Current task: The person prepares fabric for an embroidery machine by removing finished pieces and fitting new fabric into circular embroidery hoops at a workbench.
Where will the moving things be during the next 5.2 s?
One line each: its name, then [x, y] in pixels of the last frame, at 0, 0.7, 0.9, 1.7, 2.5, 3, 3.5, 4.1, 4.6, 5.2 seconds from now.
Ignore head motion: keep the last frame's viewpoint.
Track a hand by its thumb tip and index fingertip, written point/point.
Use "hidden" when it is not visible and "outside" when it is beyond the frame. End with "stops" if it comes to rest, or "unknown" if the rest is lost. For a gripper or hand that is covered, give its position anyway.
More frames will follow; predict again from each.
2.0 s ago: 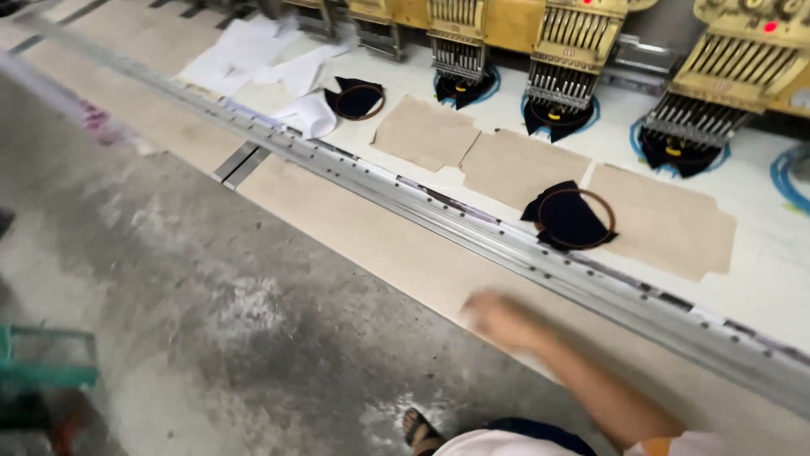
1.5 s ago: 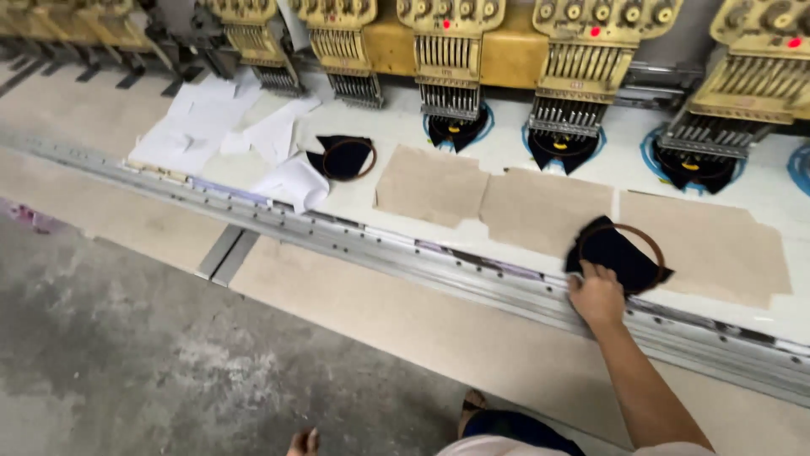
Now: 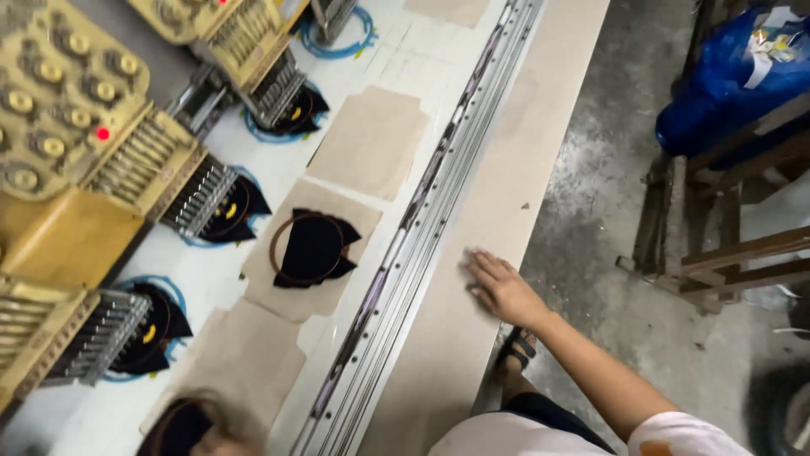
left hand: [234, 428]/[224, 418] [500, 220]/[495, 211] [529, 190]/[526, 185] outside outside outside outside outside outside outside
right hand: [469, 291]/[465, 266] [542, 227]/[528, 227] [587, 212]/[578, 217] [695, 168]/[690, 175] [704, 29]/[701, 37] outside outside outside outside outside

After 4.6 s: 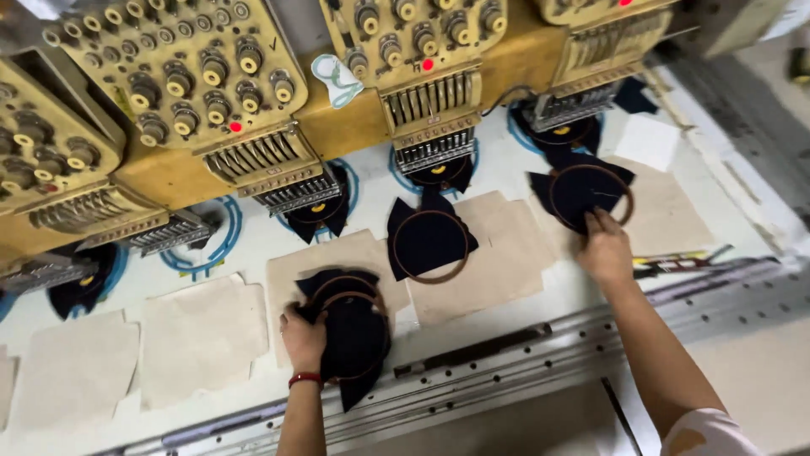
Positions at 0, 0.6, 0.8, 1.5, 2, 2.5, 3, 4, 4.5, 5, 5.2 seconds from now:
brown hoop with navy fabric: [351, 337] [379, 323] [366, 343] outside outside outside outside outside outside outside outside
brown hoop with navy fabric: [342, 299] [376, 308] [359, 334] outside outside outside outside outside hidden hidden hidden
brown hoop with navy fabric: [430, 242] [424, 242] [424, 248] [217, 382] outside outside outside outside stops
brown hoop with navy fabric: [589, 196] [495, 229] [493, 235] [268, 369] outside outside outside outside outside outside outside
left hand: [326, 312]/[299, 305] [341, 318]/[330, 315] [325, 350]/[326, 340] outside outside outside outside outside outside outside outside
right hand: [578, 237]/[587, 215] [471, 273]/[455, 262] [464, 291]/[449, 271] [247, 376]/[252, 368] outside outside outside outside outside outside outside

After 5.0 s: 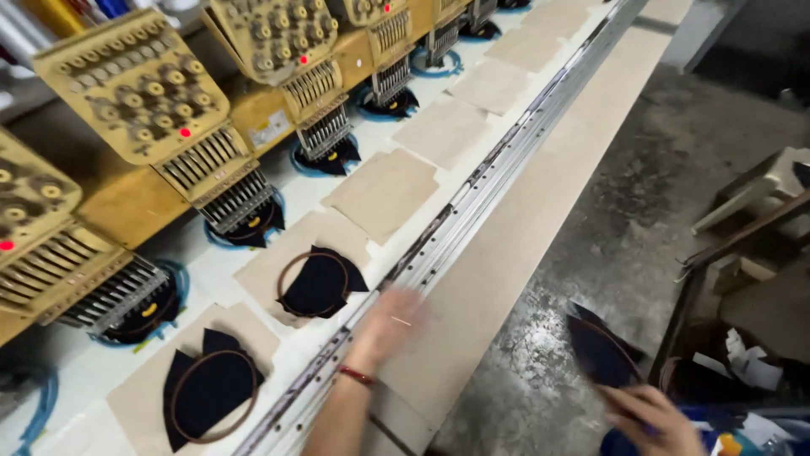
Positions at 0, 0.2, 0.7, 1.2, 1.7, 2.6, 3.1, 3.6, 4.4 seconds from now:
brown hoop with navy fabric: [605, 355] [502, 328] [397, 204] hidden hidden hidden hidden hidden hidden
left hand: [390, 303]/[404, 294] [473, 300]/[487, 307] [383, 201]/[367, 204] [573, 122]/[567, 112] [789, 93]/[791, 92] outside outside outside outside
right hand: [607, 417]/[603, 387] [542, 361]/[524, 358] [590, 261]/[574, 238] [680, 219]/[668, 207] outside outside outside outside outside

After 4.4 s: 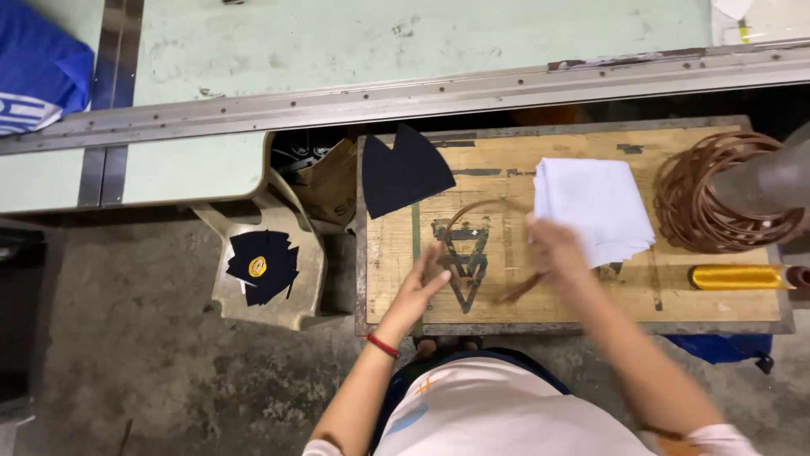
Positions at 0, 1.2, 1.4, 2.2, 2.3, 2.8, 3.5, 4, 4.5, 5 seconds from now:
brown outer hoop ring: [491, 247] [459, 240] [459, 238] [460, 235] [461, 236] [456, 236] [464, 226] [456, 228] stops
brown inner hoop ring: [496, 250] [460, 244] [460, 243] [463, 242] [463, 242] [463, 241] [521, 233] [459, 240] stops
left hand: [449, 270]/[429, 245] [464, 280]/[460, 265] [464, 281]/[457, 262] [467, 286]/[464, 277] [467, 284]/[465, 277] [448, 259]/[445, 253] [439, 225]/[436, 212] [442, 266]/[422, 232] [464, 284]/[454, 282] [464, 288]/[455, 283]
right hand: [529, 220]/[531, 239] [490, 250]/[494, 229] [490, 252]/[495, 231] [494, 246]/[497, 224] [492, 246]/[496, 224] [494, 254]/[489, 228] [550, 251]/[553, 216] [497, 240]/[478, 218] stops

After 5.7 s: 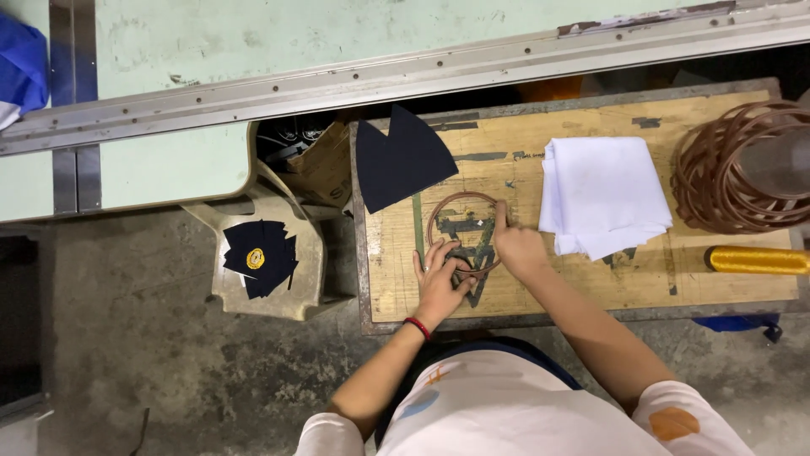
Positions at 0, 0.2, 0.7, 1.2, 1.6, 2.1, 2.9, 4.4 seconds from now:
brown inner hoop ring: [466, 233] [476, 230] [580, 196] [580, 196] [580, 196] [580, 196] [580, 196] [573, 195]
navy fabric cap panel: [401, 160] [401, 160] [401, 160] [401, 160] [405, 154] [406, 153] [476, 258] [468, 246]
left hand: [475, 280]/[466, 271] [442, 242]/[436, 234] [416, 186]/[410, 178] [409, 183]/[415, 172] [412, 200]/[404, 182] [401, 169]/[399, 168] [433, 253]/[427, 241] [423, 246]/[425, 222]
right hand: [507, 240]/[501, 204] [522, 235]/[524, 212] [639, 210]/[660, 191] [594, 240]/[602, 223] [570, 239]/[573, 226] [570, 244]/[572, 230] [498, 254]/[504, 242] [557, 243]/[558, 234]

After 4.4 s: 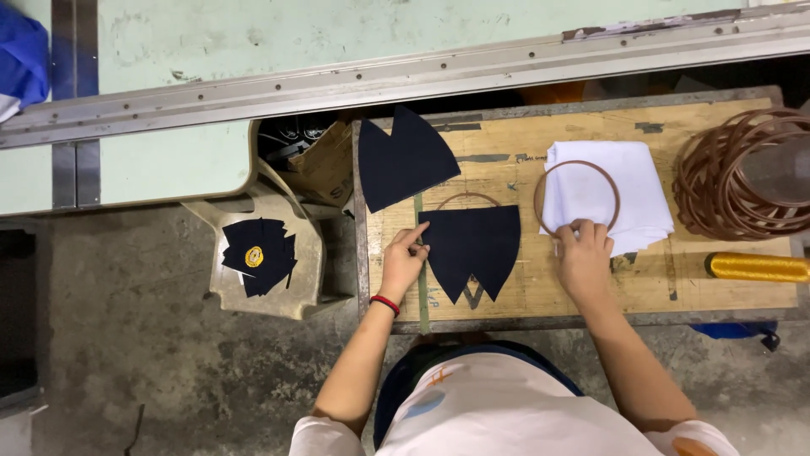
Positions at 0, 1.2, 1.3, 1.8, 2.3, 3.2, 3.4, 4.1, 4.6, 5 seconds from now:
brown outer hoop ring: [470, 228] [470, 228] [470, 228] [470, 228] [470, 228] [470, 228] [470, 228] [544, 344] outside outside
brown inner hoop ring: [577, 200] [472, 231] [470, 231] [469, 235] [469, 236] [469, 236] [469, 236] [534, 335] outside outside
navy fabric cap panel: [471, 250] [470, 248] [470, 248] [470, 248] [470, 248] [470, 248] [470, 248] [536, 349] outside outside
left hand: [425, 248]/[428, 224] [455, 220]/[450, 198] [455, 221]/[446, 198] [454, 225]/[444, 202] [462, 226]/[444, 196] [379, 244]/[378, 232] [394, 260]/[389, 252] [468, 263]/[480, 227] outside outside
right hand: [560, 248]/[561, 239] [486, 219]/[495, 194] [480, 223]/[493, 195] [474, 228]/[488, 198] [467, 226]/[487, 195] [550, 242]/[552, 221] [544, 246]/[541, 237] [552, 351]/[598, 322] outside outside

